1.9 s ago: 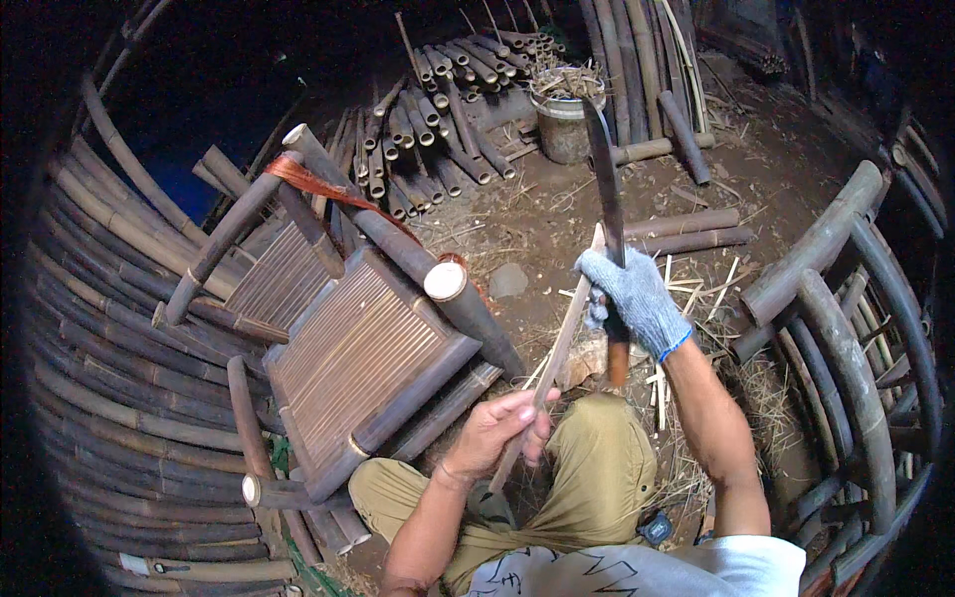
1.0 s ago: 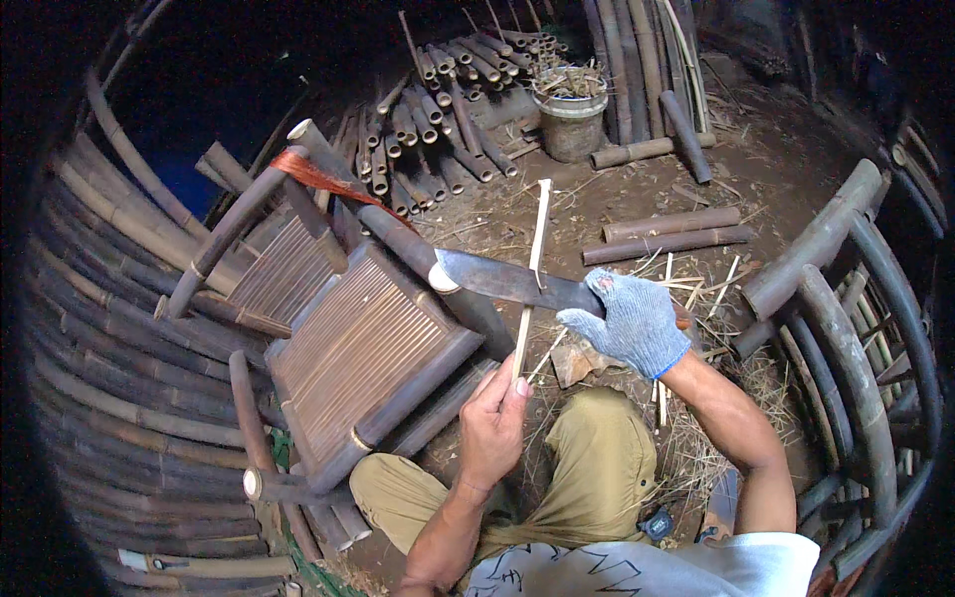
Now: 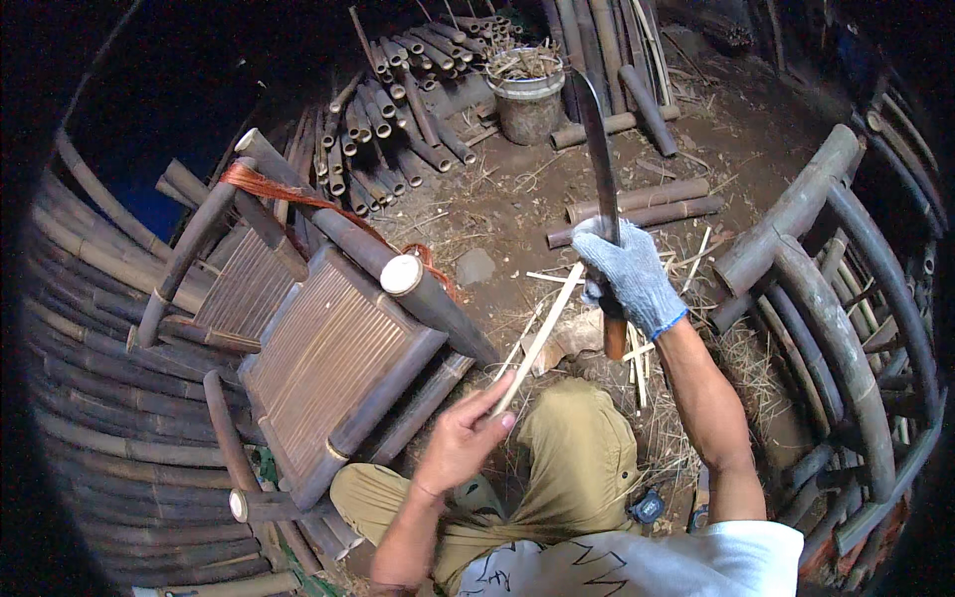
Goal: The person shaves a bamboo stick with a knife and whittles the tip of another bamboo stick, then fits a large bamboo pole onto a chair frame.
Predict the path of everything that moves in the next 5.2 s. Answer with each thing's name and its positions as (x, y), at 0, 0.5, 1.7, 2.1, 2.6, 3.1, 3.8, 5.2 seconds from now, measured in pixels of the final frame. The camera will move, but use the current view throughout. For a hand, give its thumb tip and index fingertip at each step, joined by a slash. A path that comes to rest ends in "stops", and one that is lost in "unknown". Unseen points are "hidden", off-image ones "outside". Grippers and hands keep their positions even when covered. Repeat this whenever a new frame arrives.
machete with wooden handle: (607, 209) (627, 346) (584, 314) (585, 310) (606, 333) (592, 325) (562, 328) (552, 334)
flat bamboo strip: (537, 343) (540, 292) (580, 329) (583, 329) (586, 324) (589, 319) (558, 334) (547, 323)
left hand: (505, 421)/(502, 377) (502, 276)/(498, 258) (579, 335)/(574, 320) (581, 337)/(577, 322) (595, 276)/(586, 258) (611, 247)/(607, 240) (548, 322)/(557, 345) (523, 317)/(534, 339)
right hand: (589, 238)/(590, 247) (614, 346)/(613, 351) (599, 356)/(597, 346) (600, 354)/(600, 349) (603, 347)/(609, 352) (595, 348)/(601, 355) (576, 366)/(586, 371) (567, 357)/(579, 360)

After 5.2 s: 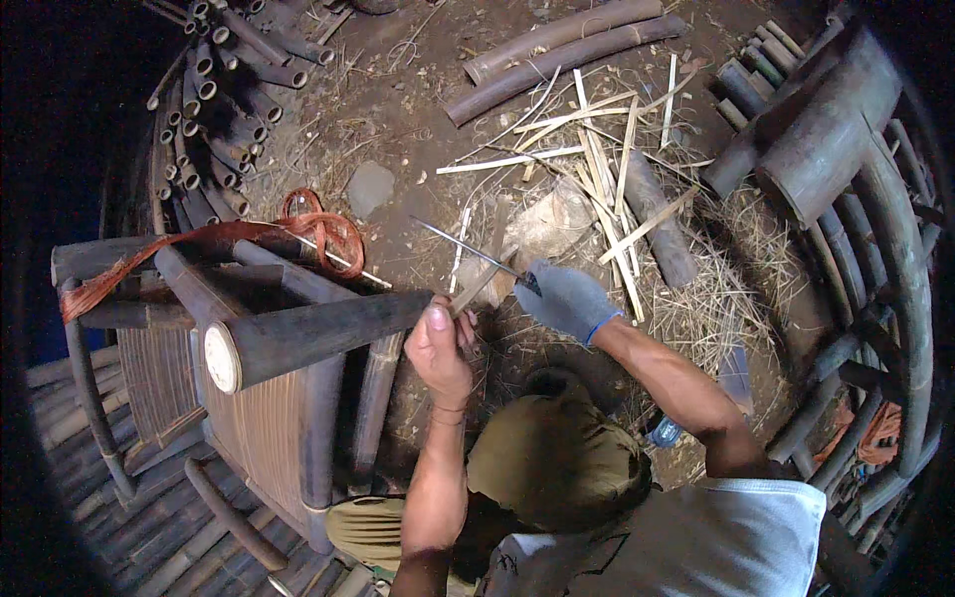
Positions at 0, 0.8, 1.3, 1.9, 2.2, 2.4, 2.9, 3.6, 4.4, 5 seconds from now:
machete with wooden handle: (492, 263) (511, 250) (526, 250) (509, 229) (515, 239) (543, 217) (474, 309) (424, 286) (380, 410) (355, 447)
flat bamboo strip: (472, 293) (474, 288) (473, 300) (469, 312) (466, 317) (507, 335) (481, 260) (442, 422) (374, 384) (344, 379)
left hand: (429, 304)/(461, 321) (428, 320)/(462, 324) (434, 336)/(468, 360) (431, 348)/(468, 363) (439, 360)/(471, 374) (497, 387)/(515, 391) (489, 381)/(507, 360) (464, 509)/(483, 487) (446, 499)/(426, 459) (424, 512)/(412, 458)
right hand: (522, 292)/(540, 286) (532, 283)/(549, 280) (548, 277)/(561, 276) (539, 270)/(550, 269) (544, 269)/(557, 268) (563, 264)/(573, 250) (527, 340)/(556, 294) (485, 347)/(538, 283) (451, 445)/(506, 380) (437, 476)/(476, 404)

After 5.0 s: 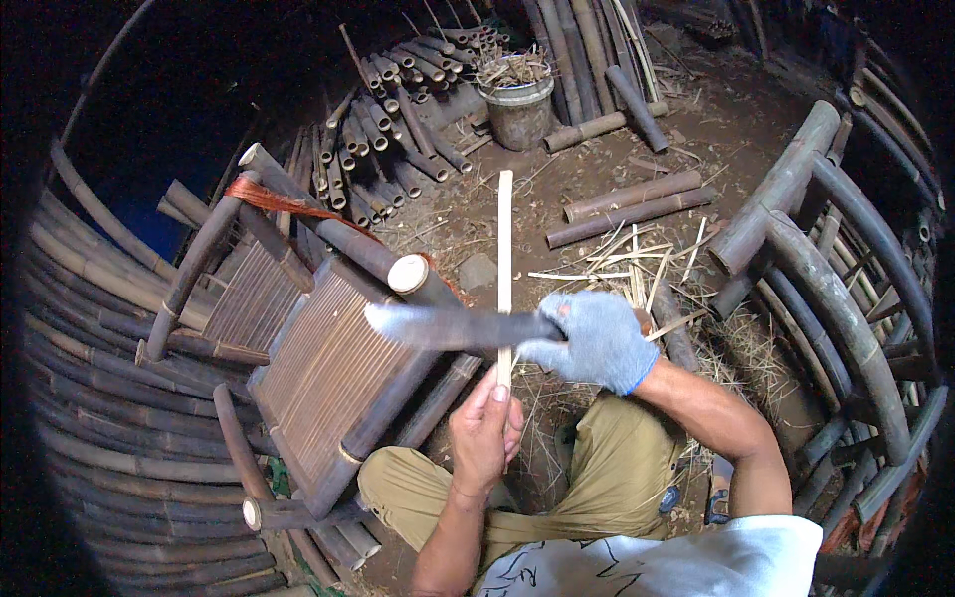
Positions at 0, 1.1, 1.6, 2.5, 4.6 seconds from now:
machete with wooden handle: (485, 328) (481, 280) (505, 219) (576, 185) (596, 226)
flat bamboo strip: (504, 284) (481, 297) (494, 362) (454, 378) (513, 385)
left hand: (502, 392)/(503, 364) (479, 388)/(484, 371) (476, 456)/(477, 432) (467, 463)/(474, 449) (498, 470)/(500, 435)
right hand: (530, 350)/(558, 325) (502, 310)/(529, 302) (538, 258)/(563, 264) (567, 220)/(581, 246) (589, 247)/(574, 270)

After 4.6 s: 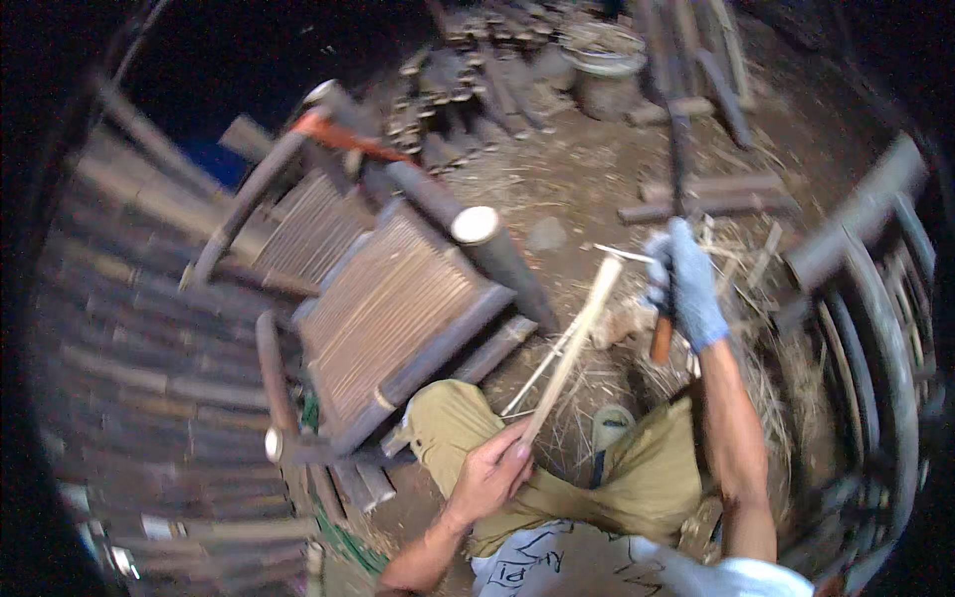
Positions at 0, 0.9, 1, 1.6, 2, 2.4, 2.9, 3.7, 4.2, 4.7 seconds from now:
machete with wooden handle: (677, 209) (617, 209) (615, 184) (441, 153) (368, 185) (386, 184) (414, 182) (435, 185) (497, 165) (502, 170)
flat bamboo strip: (567, 358) (294, 211) (286, 215) (286, 212) (287, 211) (284, 211) (281, 207) (278, 215) (280, 216) (287, 219)
left hand: (533, 444)/(542, 408) (330, 190)/(320, 206) (319, 194)/(308, 208) (308, 187)/(309, 189) (307, 190)/(308, 191) (310, 185)/(304, 191) (303, 175)/(300, 183) (305, 182)/(300, 188) (306, 176)/(307, 184) (315, 179)/(314, 184)
right hand: (668, 229)/(648, 250) (597, 211)/(594, 218) (592, 207)/(591, 210) (417, 191)/(439, 164) (358, 214)/(365, 188) (372, 200)/(378, 174) (397, 202)/(409, 182) (424, 201)/(439, 178) (479, 172)/(498, 159) (484, 175)/(504, 161)

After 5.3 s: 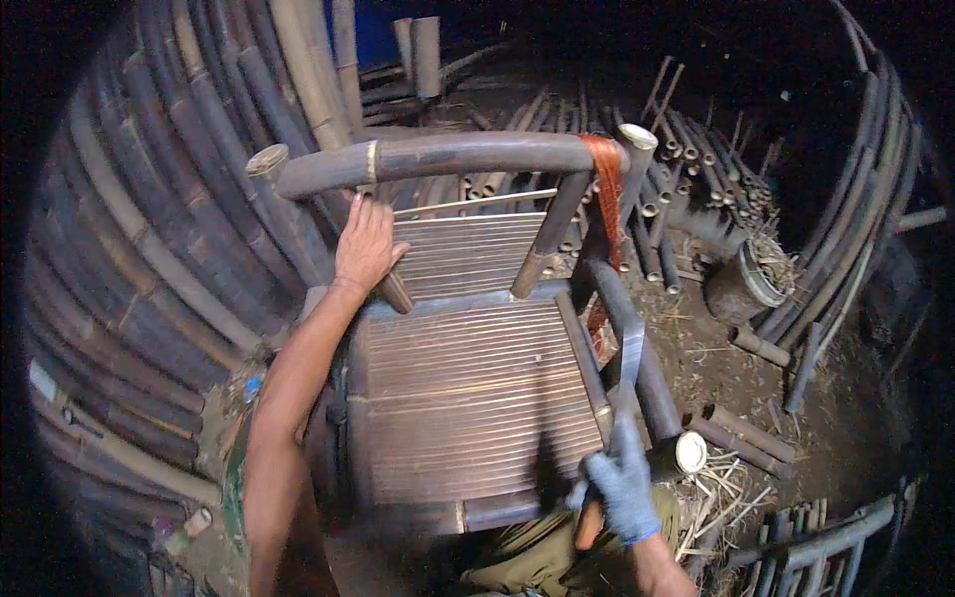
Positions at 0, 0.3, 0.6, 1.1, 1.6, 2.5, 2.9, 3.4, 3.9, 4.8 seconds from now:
machete with wooden handle: (624, 403) (578, 350) (555, 252) (550, 246) (537, 226) (401, 219) (434, 260) (518, 231) (575, 416) (552, 389)
flat bamboo strip: (466, 203) (481, 203) (484, 206) (484, 208) (477, 217) stops
left hand: (405, 239)/(388, 210) (410, 216)/(395, 217) (411, 216)/(397, 220) (411, 217)/(398, 220) (419, 242)/(400, 213) (447, 354)/(443, 349) (439, 319)/(439, 309) (416, 255)/(404, 204) (422, 249)/(422, 205) (439, 200)/(427, 205)
right hand: (597, 460)/(620, 412) (569, 390)/(587, 341) (556, 291)/(560, 250) (551, 285)/(547, 243) (556, 281)/(546, 238) (432, 261)/(419, 217) (469, 316)/(450, 257) (534, 289)/(529, 250) (585, 448)/(590, 416) (555, 263)/(556, 251)

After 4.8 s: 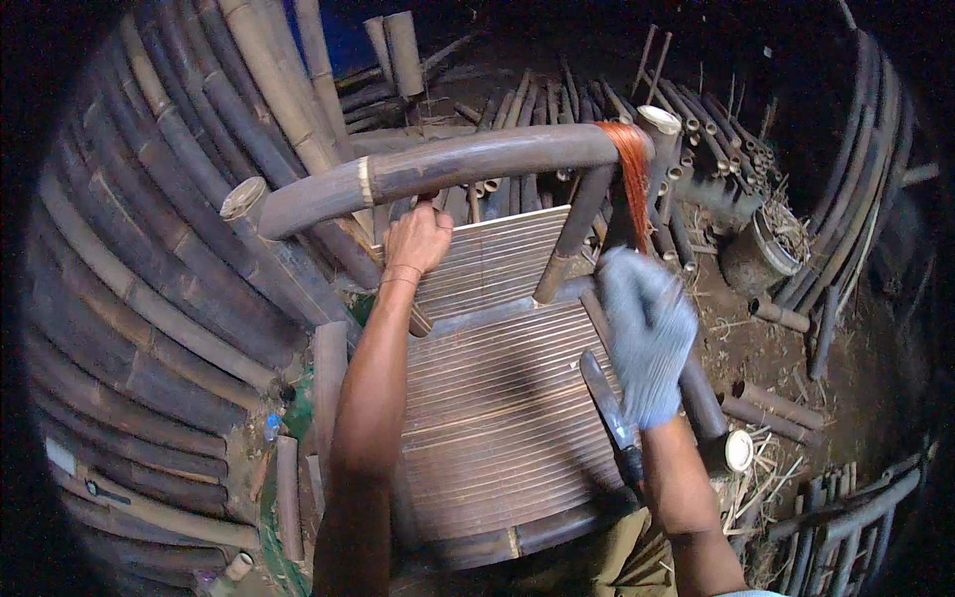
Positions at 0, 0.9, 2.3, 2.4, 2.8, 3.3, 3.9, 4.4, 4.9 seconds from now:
thin brown cord: hidden (474, 206) (695, 336) (686, 331) (632, 306) (476, 243) (480, 258) hidden hidden
left hand: (446, 211)/(432, 217) (462, 213)/(456, 211) (463, 239)/(466, 204) (464, 243)/(466, 211) (471, 243)/(464, 220) (471, 232)/(462, 218) (470, 233)/(462, 224) (464, 230)/(456, 229) (463, 357)/(468, 308)
right hand: (598, 283)/(596, 267) (482, 212)/(485, 207) (827, 445)/(829, 435) (827, 433)/(834, 411) (509, 278)/(543, 234) (603, 198)/(588, 208) (507, 256)/(522, 274) (690, 331)/(699, 303) (625, 476)/(643, 439)

